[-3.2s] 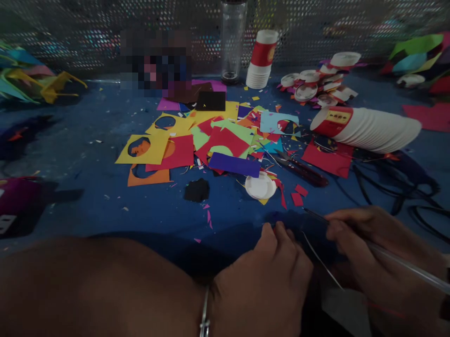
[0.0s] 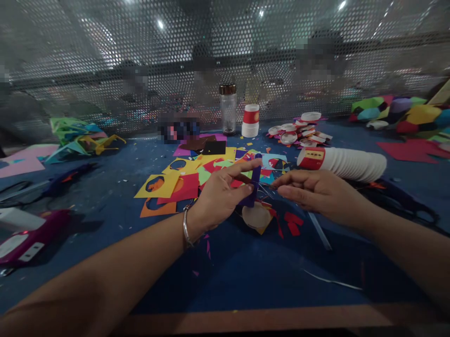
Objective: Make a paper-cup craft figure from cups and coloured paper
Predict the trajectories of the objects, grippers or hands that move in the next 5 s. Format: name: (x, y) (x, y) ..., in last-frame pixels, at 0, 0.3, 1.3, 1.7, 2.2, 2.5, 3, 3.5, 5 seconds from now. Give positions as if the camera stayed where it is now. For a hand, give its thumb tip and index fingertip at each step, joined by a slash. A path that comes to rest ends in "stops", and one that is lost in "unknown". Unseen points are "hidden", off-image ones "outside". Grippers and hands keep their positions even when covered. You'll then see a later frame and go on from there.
purple paper strip: (255, 180) (258, 181) (263, 185) (296, 219) (283, 225) stops
small black paper piece: (199, 220) (199, 220) (199, 220) (199, 220) hidden hidden hidden hidden (196, 210)
white paper cup bottom: (256, 216) (256, 216) (256, 216) (256, 216) (256, 216) (258, 219) (257, 219) (253, 211) (256, 226)
left hand: (258, 189)/(264, 163) (259, 192)/(266, 166) (265, 206)/(274, 172) (291, 242)/(321, 216) (255, 200)/(267, 188) (265, 230)/(254, 194) (261, 233)/(261, 200) (247, 208)/(240, 193) (201, 216)/(201, 214)
right hand: (273, 190)/(270, 195) (274, 190)/(271, 196) (278, 195)/(280, 194) (286, 201)/(281, 193) (277, 197)/(284, 195) (280, 195)/(289, 194) (281, 195)/(287, 194) (284, 191)/(284, 190) (262, 241)/(262, 244)

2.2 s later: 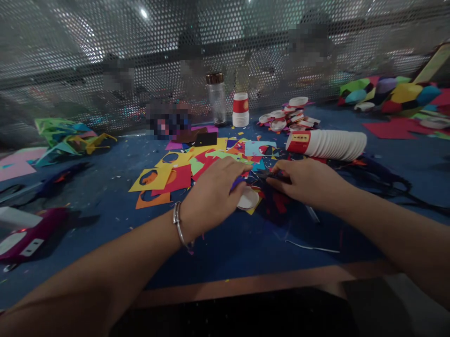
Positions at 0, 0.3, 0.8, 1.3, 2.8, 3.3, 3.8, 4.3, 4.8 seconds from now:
small black paper piece: hidden hidden hidden hidden (188, 197) (239, 183) (237, 169) (237, 167) (237, 164)
white paper cup bottom: (248, 198) (249, 201) (248, 201) (245, 196) (244, 207) stops
left hand: (244, 183)/(255, 171) (255, 210)/(245, 179) (251, 213)/(250, 184) (238, 192)/(232, 180) (194, 202)/(194, 200) (243, 188)/(245, 178) (241, 170)/(235, 171) (242, 171)/(238, 170) (236, 167)/(236, 166)
right hand: (267, 180)/(274, 179) (269, 178)/(278, 178) (270, 178)/(276, 178) (273, 175)/(273, 174) (251, 219)/(252, 222) (258, 181)/(257, 187) (274, 171)/(284, 181) (273, 191)/(280, 191) (276, 175)/(276, 178)

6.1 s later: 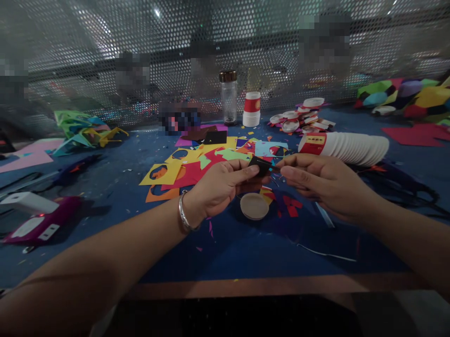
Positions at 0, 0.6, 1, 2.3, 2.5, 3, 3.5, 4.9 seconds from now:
small black paper piece: (259, 167) (266, 170) (265, 170) (242, 184) (245, 182) (238, 166) (240, 168) (244, 170)
dark blue glue gun: (400, 179) (400, 179) (400, 179) (400, 179) (400, 179) hidden hidden (369, 152)
left hand: (259, 168)/(262, 172) (267, 171)/(263, 180) (262, 172)/(262, 177) (251, 190)/(239, 194) (263, 191)/(252, 192) (253, 171)/(248, 170) (255, 175)/(251, 173) (259, 178)/(252, 178)
right hand: (275, 169)/(279, 177) (277, 171)/(278, 180) (275, 168)/(277, 179) (277, 191)/(276, 189) (283, 179)/(282, 183) (352, 146)/(354, 148) (377, 147)/(382, 147) (338, 137)/(341, 144)

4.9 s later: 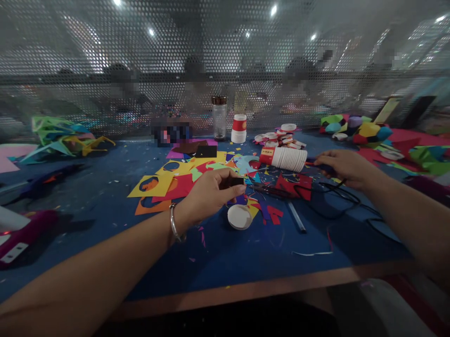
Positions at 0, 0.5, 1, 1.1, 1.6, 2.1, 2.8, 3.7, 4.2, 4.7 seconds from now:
small black paper piece: (234, 183) (234, 183) (231, 177) (231, 176) (231, 178) (237, 179) (240, 182) (239, 182) (238, 181) (232, 173)
dark blue glue gun: (328, 169) (312, 166) (363, 165) (358, 165) (352, 160) (332, 160) (303, 189) (302, 193) (300, 192) (350, 169)
left hand: (246, 190)/(241, 190) (246, 189)/(240, 190) (241, 180)/(239, 183) (241, 180)/(239, 183) (241, 185)/(238, 180) (243, 187)/(238, 173) (243, 193)/(245, 177) (244, 191)/(245, 177) (245, 191)/(245, 177) (236, 180)/(230, 167)
right hand: (307, 156)/(309, 162) (296, 154)/(295, 152) (355, 169)/(368, 178) (363, 176)/(372, 181) (361, 179)/(353, 171) (324, 177)/(318, 189) (287, 207)/(299, 228) (284, 209)/(302, 233) (285, 208)/(303, 231) (325, 180)/(341, 201)

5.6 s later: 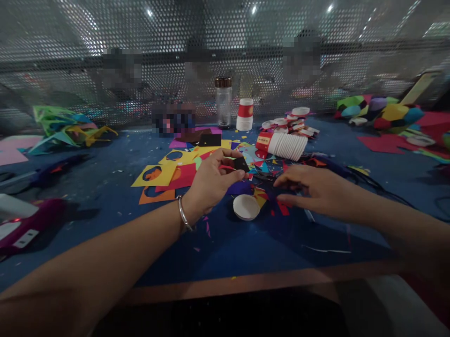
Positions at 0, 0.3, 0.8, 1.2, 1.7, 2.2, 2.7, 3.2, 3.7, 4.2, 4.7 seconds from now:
purple paper strip: (272, 198) (272, 198) (270, 190) (273, 190) (266, 171) (262, 169) (263, 170) (263, 171) (266, 170) (272, 167) (268, 164)
small black paper piece: (240, 165) (241, 165) (242, 166) (243, 167) (247, 170) (254, 174) (254, 175) (253, 178) (255, 179) (255, 178) (253, 174)
left hand: (244, 174)/(240, 158) (245, 176)/(241, 159) (246, 175)/(243, 160) (248, 176)/(244, 160) (251, 179)/(247, 164) (259, 186)/(255, 171) (262, 184)/(255, 172) (261, 185)/(255, 174) (262, 187)/(256, 175) (264, 183)/(256, 175) (260, 177)/(250, 173)
right hand: (277, 197)/(274, 191) (268, 206)/(266, 194) (267, 205)/(266, 192) (268, 206)/(270, 193) (266, 177)/(272, 174) (262, 171)/(269, 167) (263, 172)/(268, 170) (259, 175)/(267, 173) (257, 184)/(262, 176) (258, 182)/(261, 175) (258, 179)/(262, 172)

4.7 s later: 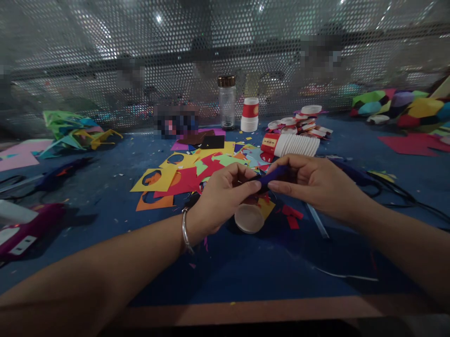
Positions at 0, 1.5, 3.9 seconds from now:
purple paper strip: (273, 175) (261, 183) hidden
small black paper piece: (256, 182) (252, 181) (246, 171)
left hand: (264, 185)/(253, 180) (268, 193)/(263, 173) (244, 176)/(237, 161)
right hand: (262, 188)/(267, 179) (257, 185)/(272, 188) unknown

